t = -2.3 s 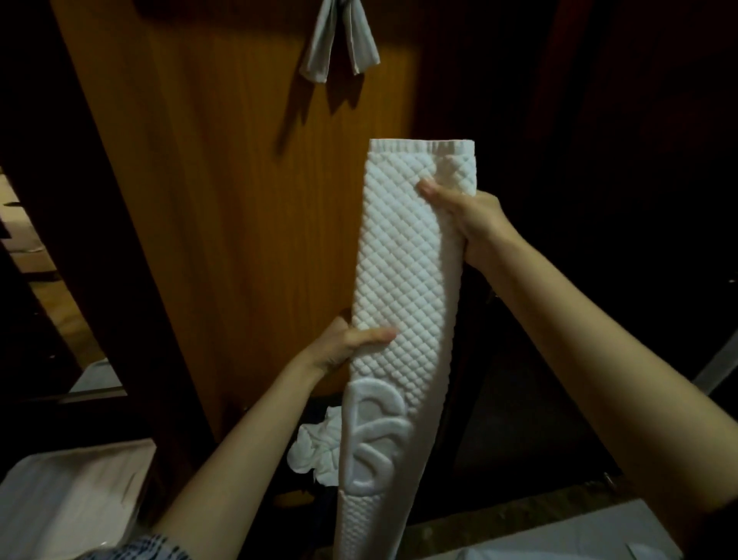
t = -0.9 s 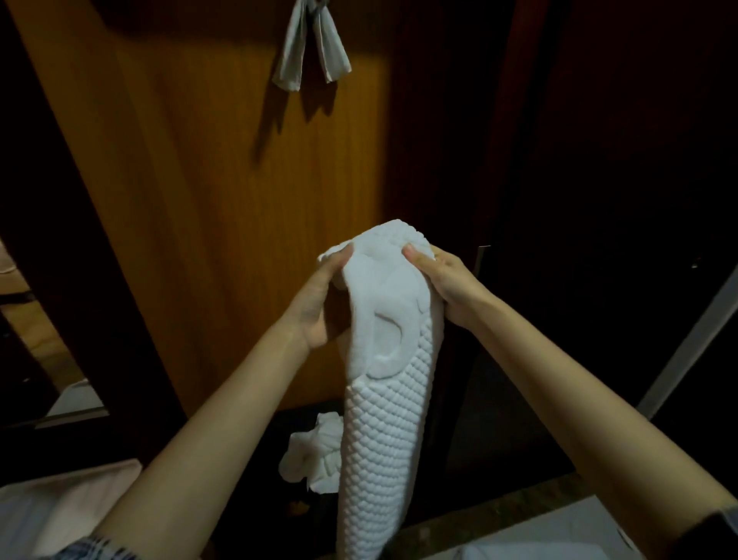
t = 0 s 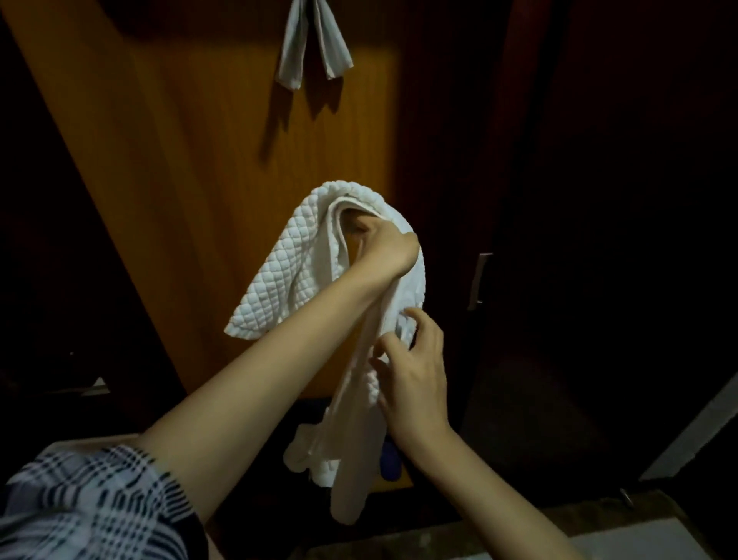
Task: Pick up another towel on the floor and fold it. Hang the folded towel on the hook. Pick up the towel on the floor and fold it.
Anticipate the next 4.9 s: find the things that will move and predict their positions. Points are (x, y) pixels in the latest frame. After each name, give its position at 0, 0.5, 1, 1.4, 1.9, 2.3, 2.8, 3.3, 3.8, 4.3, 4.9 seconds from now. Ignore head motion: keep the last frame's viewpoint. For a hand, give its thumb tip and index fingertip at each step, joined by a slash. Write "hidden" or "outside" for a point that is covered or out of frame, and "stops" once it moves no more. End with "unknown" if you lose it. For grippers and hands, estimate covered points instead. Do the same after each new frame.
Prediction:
white quilted towel with embossed logo: (398, 283) (423, 255) (447, 230) (380, 123) outside outside outside (305, 18) (306, 55) (323, 61) (337, 78)

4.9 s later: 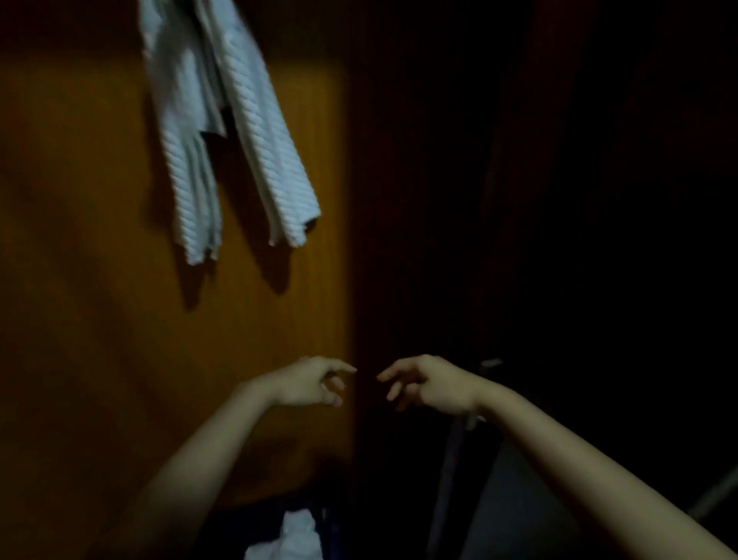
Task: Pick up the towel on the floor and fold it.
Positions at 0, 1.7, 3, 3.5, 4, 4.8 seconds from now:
left hand: (338, 401)/(357, 368) outside outside outside outside outside
right hand: (408, 390)/(378, 380) outside outside outside outside outside

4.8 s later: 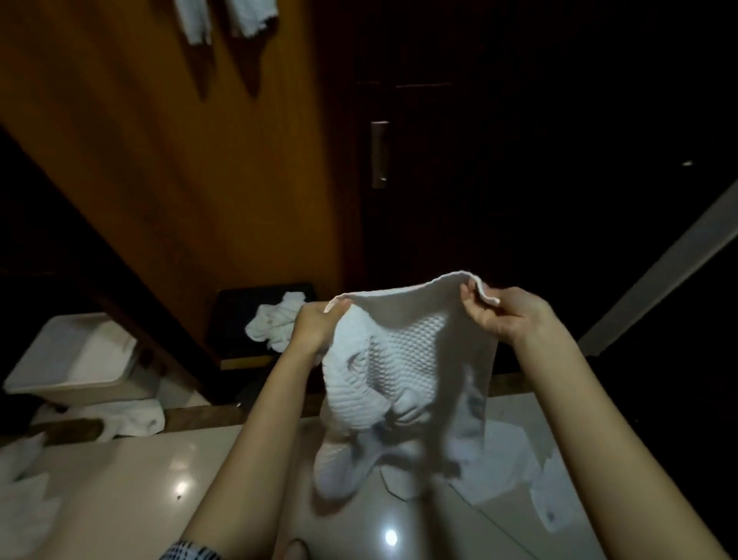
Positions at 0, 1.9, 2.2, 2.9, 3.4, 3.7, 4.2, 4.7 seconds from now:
white quilted towel with embossed logo: (401, 381) (177, 395) (161, 354) (145, 392) (154, 392) (126, 370) (132, 377) (144, 398)
left hand: (346, 300)/(347, 317) (175, 333)/(170, 306) (142, 315)/(142, 306) (130, 316)/(142, 307) (134, 306)/(148, 308) (109, 302)/(128, 303) (132, 304)/(161, 309) (135, 303)/(174, 313)

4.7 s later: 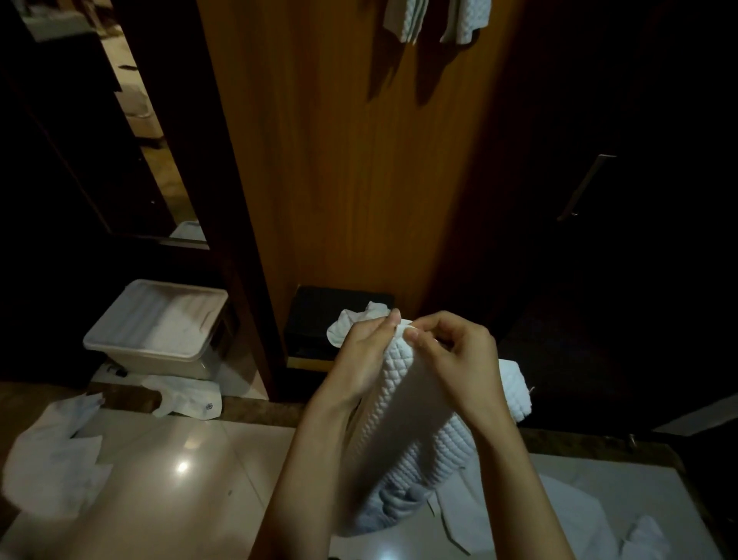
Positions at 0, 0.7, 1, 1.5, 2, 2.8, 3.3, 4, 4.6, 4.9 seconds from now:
white quilted towel with embossed logo: (404, 427) (406, 440) (402, 450) (365, 429) (337, 385) (330, 433) (354, 386) (374, 393) (345, 387) (338, 391)
left hand: (394, 313)/(423, 330) (398, 333)/(419, 355) (367, 327)/(383, 355) (315, 317)/(334, 346) (239, 322)/(264, 332) (314, 317)/(324, 353) (269, 304)/(297, 323) (308, 321)/(332, 326) (319, 317)/(338, 334) (312, 314)/(338, 322)
right hand: (405, 327)/(402, 331) (401, 344)/(410, 348) (392, 387)/(404, 388) (421, 438)/(412, 365) (460, 371)/(440, 339) (339, 405)/(341, 317) (420, 337)/(426, 347) (438, 351)/(442, 350) (401, 413)/(374, 398) (376, 403)/(375, 399)

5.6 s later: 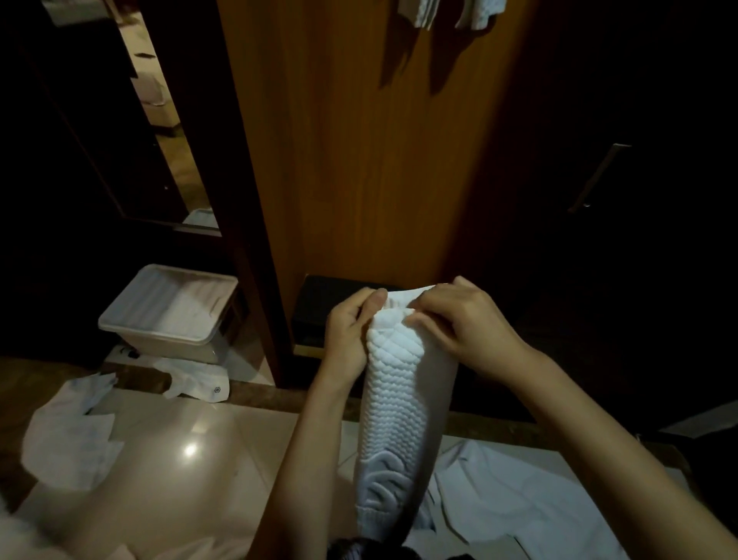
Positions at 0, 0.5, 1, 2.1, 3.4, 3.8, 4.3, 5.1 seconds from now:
white quilted towel with embossed logo: (400, 416) (398, 365) (386, 384) (402, 308) (437, 230) (449, 215) (458, 227) (462, 163)
left hand: (382, 291)/(393, 316) (392, 270)/(398, 300) (423, 308)/(400, 295) (417, 182)/(405, 183) (443, 84)/(460, 72) (458, 1)/(451, 60) (482, 105)/(486, 140) (519, 28)/(477, 96)
right hand: (405, 316)/(409, 318) (419, 292)/(421, 300) (404, 284)/(408, 290) (420, 269)/(430, 236) (467, 155)/(453, 149) (487, 132)/(476, 123) (490, 113)/(471, 139) (469, 246)/(490, 211)

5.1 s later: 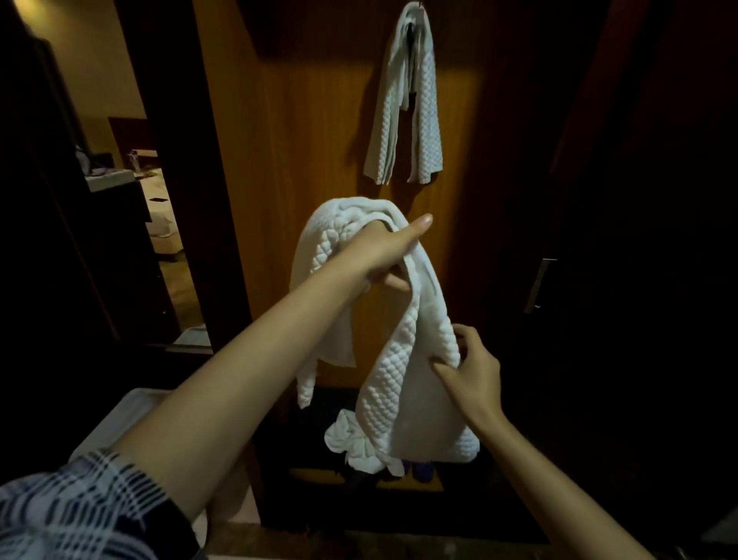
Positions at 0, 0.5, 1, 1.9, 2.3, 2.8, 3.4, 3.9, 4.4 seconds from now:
white quilted towel with embossed logo: (413, 294) (357, 270) (348, 268) (345, 279) (346, 292) (371, 262) (375, 217) (380, 187) (388, 78)
left hand: (431, 215)/(415, 249) (321, 181)/(292, 206) (273, 193)/(273, 228) (256, 236)/(262, 244) (271, 276)/(268, 274) (338, 269)/(335, 263) (387, 230)/(381, 213) (316, 176)/(321, 194) (322, 55)/(330, 87)
right hand: (432, 358)/(444, 327) (466, 351)/(469, 353) (486, 365)/(477, 361) (504, 299)/(489, 292) (524, 316)/(525, 317) (530, 304)/(454, 303) (483, 245)/(436, 256) (461, 190)/(455, 194) (491, 66)/(476, 81)

